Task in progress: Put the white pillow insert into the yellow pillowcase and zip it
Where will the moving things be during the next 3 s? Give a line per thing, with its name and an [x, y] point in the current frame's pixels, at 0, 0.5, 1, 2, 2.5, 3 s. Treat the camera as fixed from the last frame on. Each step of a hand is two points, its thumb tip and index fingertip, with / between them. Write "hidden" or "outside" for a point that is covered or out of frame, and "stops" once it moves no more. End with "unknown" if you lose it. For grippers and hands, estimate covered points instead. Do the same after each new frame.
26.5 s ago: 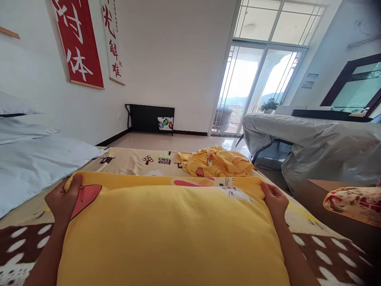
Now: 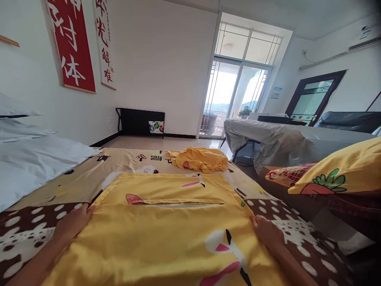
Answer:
right hand: [254, 219]/[256, 226] [274, 251]/[275, 256] [228, 225]/[227, 213] [171, 237]/[173, 218] [145, 271]/[134, 263] [219, 239]/[221, 223]

